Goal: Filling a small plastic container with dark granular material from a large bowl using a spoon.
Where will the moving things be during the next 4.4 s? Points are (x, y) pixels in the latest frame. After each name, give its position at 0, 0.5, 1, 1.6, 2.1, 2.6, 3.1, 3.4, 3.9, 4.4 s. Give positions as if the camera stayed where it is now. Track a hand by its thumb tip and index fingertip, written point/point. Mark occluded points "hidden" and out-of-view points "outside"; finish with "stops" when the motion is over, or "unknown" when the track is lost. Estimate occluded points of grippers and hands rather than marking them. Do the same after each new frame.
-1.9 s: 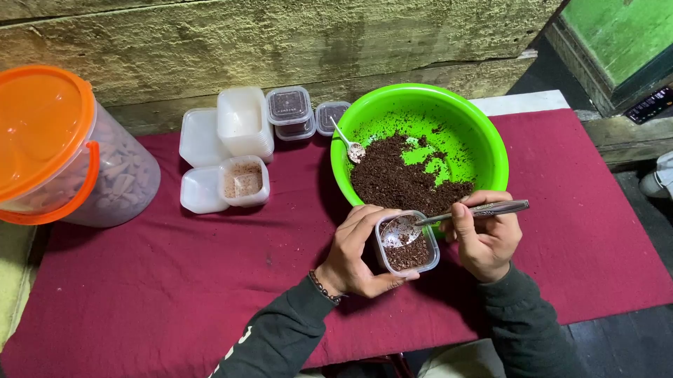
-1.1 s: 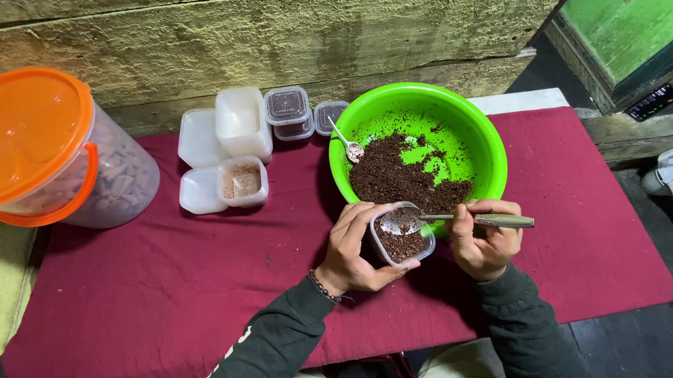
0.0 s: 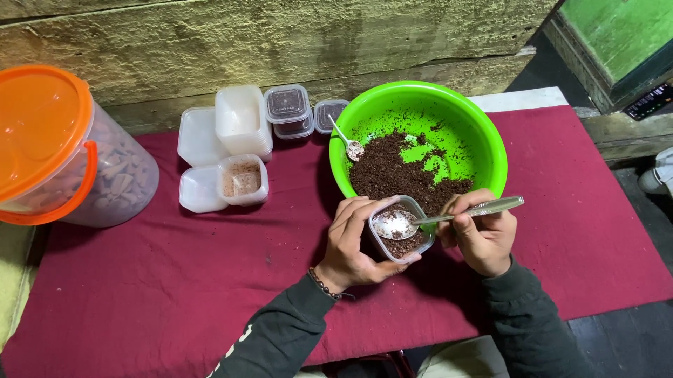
small clear square plastic container: (402, 228) (398, 227) (393, 221) (398, 222) (381, 217) (400, 223) (399, 220) (396, 230) stops
long metal spoon: (447, 216) (445, 216) (446, 220) (456, 228) (486, 219) (458, 220) (444, 227) (441, 237) (440, 240) (442, 243)
left hand: (421, 257)/(390, 204) (419, 258)/(386, 204) (413, 248)/(379, 198) (417, 251)/(384, 199) (391, 251)/(373, 188) (387, 247)/(387, 193) (411, 267)/(389, 193) (415, 262)/(391, 202) (417, 254)/(387, 199) (416, 247)/(383, 199)
right hand: (457, 213)/(455, 216) (454, 218)/(446, 216) (452, 228)/(446, 222) (466, 235)/(456, 229) (515, 222)/(490, 218) (478, 229)/(462, 223) (457, 238)/(446, 232) (452, 251)/(440, 238) (446, 255)/(440, 243) (441, 260)/(440, 243)

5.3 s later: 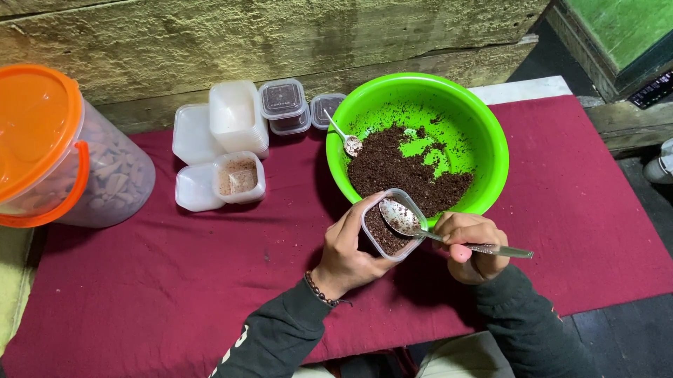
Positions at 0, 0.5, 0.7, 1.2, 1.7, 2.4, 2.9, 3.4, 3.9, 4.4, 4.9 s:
small clear square plastic container: (394, 225) (395, 229) (395, 230) (395, 234) (396, 235) (396, 234) (390, 229) (346, 201) (342, 201) (351, 213) (350, 213)
long metal spoon: (450, 242) (448, 230) (447, 226) (443, 222) (444, 227) (458, 222) (444, 226) (387, 178) (363, 168) (376, 184) (380, 195)
left hand: (418, 239)/(383, 198) (417, 251)/(387, 200) (415, 254)/(388, 201) (418, 258)/(395, 203) (418, 261)/(395, 201) (417, 264)/(396, 201) (411, 260)/(389, 197) (371, 226)/(340, 175) (361, 230)/(340, 175) (367, 244)/(346, 183) (371, 245)/(351, 184)
right hand: (451, 255)/(441, 239) (464, 236)/(444, 232) (462, 229)/(442, 227) (457, 222)/(436, 224) (462, 226)/(440, 229) (484, 221)/(454, 225) (458, 225)/(439, 230) (393, 160)/(387, 175) (360, 150)/(358, 158) (384, 158)/(371, 145) (402, 167)/(394, 178)

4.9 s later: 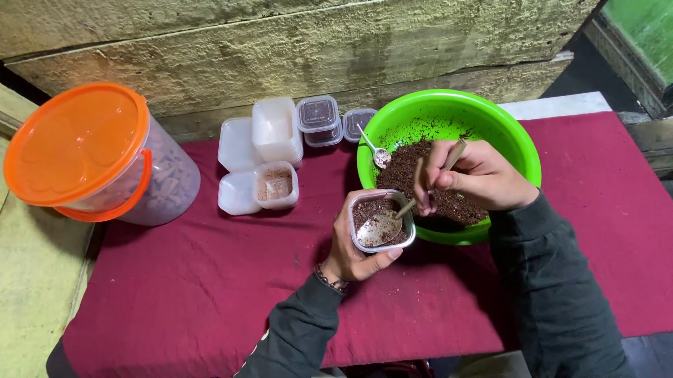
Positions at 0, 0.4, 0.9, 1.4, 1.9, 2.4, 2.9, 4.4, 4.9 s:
small clear square plastic container: (381, 220) (375, 216) (367, 209) (367, 211) (364, 207) (361, 203) (365, 206) (368, 207) (373, 211)
long metal spoon: (411, 204) (407, 191) (409, 198) (407, 205) (404, 209) (403, 208) (405, 219) (401, 227) (417, 226)
left hand: (400, 252)/(382, 193) (396, 246)/(374, 190) (394, 233)/(360, 183) (395, 240)/(356, 186) (395, 234)/(357, 182) (391, 214)/(346, 179) (395, 213)/(348, 185) (395, 232)/(355, 185) (395, 231)/(360, 186)
right hand: (433, 179)/(424, 189) (431, 176)/(425, 184) (423, 202)/(418, 204) (428, 210)/(420, 213) (412, 215)/(411, 218) (406, 220)/(405, 222) (400, 235)/(400, 234) (431, 252)/(418, 257) (457, 243)/(432, 251)

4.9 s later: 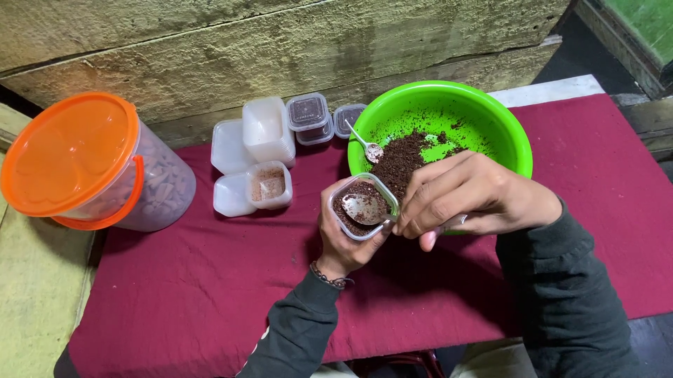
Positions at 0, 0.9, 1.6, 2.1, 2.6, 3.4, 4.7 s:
long metal spoon: (400, 218) (400, 225) (391, 189) (395, 175) (392, 179) (387, 180) (389, 184)
left hand: (386, 226)/(349, 182) (386, 238)/(363, 189) (388, 225)/(337, 193) (380, 220)/(346, 169) (385, 216)/(338, 177) (370, 224)/(348, 175) (370, 232)/(354, 182)
right hand: (438, 234)/(417, 243) (436, 238)/(407, 248) (407, 186)/(402, 191) (412, 161)/(413, 164) (405, 167)/(409, 171) (401, 172)/(403, 175) (406, 175)/(411, 177)

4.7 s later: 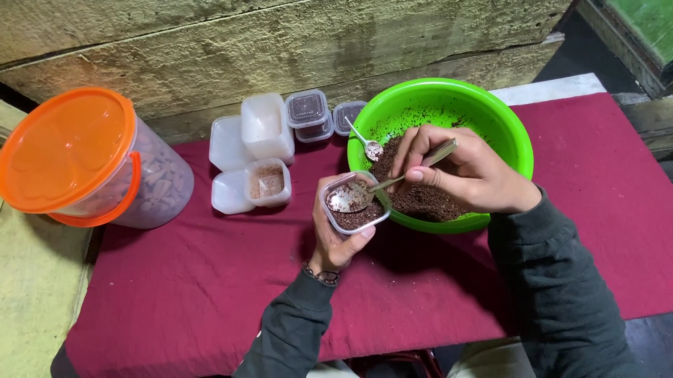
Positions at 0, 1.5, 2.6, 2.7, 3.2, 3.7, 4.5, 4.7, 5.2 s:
small clear square plastic container: (354, 204) (356, 210) (357, 212) (357, 212) (356, 211) (355, 211) (346, 202) (341, 198) (337, 195)
long metal spoon: (390, 182) (397, 186) (395, 193) (395, 194) (393, 189) (388, 184) (378, 187) stops
left hand: (370, 230)/(355, 180) (373, 234)/(354, 186) (373, 238)/(359, 187) (373, 239)/(360, 187) (376, 241)/(358, 188) (377, 242)/(357, 187) (374, 223)/(342, 180) (372, 214)/(337, 175) (369, 209)/(324, 176)
right hand: (407, 173)/(413, 174) (414, 182)/(418, 184) (414, 187)/(417, 187) (414, 189)/(416, 191) (401, 182)/(406, 181) (397, 175)/(404, 174) (386, 185)/(395, 183) (383, 183)/(392, 182) (380, 182)/(390, 181)

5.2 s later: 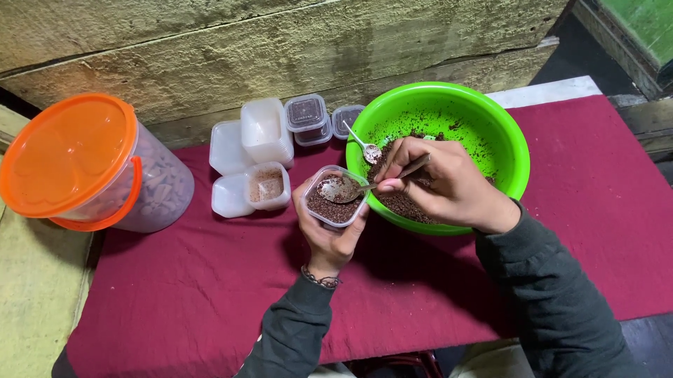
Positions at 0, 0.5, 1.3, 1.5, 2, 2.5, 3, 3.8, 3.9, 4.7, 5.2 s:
small clear square plastic container: (335, 197) (346, 195) (350, 198) (351, 198) (352, 198) (353, 199) (354, 198) (355, 197) (355, 197) (356, 193) (363, 194)
long metal spoon: (373, 186) (463, 125) (461, 119) (461, 120) (445, 141) (441, 150) (456, 141) (451, 148) (447, 151) (445, 147) (457, 137)
left hand: (367, 211)/(323, 179) (372, 209)/(333, 171) (382, 212)/(342, 175) (381, 212)/(341, 175) (381, 212)/(342, 176) (384, 213)/(344, 174) (378, 212)/(344, 173) (384, 211)/(347, 173) (384, 211)/(347, 174) (385, 206)/(347, 172) (385, 206)/(354, 173)
right hand: (377, 184)/(387, 184) (473, 115)/(484, 117) (468, 120)/(462, 115) (472, 124)/(468, 117) (452, 147)/(455, 146) (455, 152)/(446, 150) (480, 141)/(456, 134) (463, 146)/(457, 142) (455, 147)/(449, 145) (457, 144)/(454, 134) (460, 130)/(476, 128)

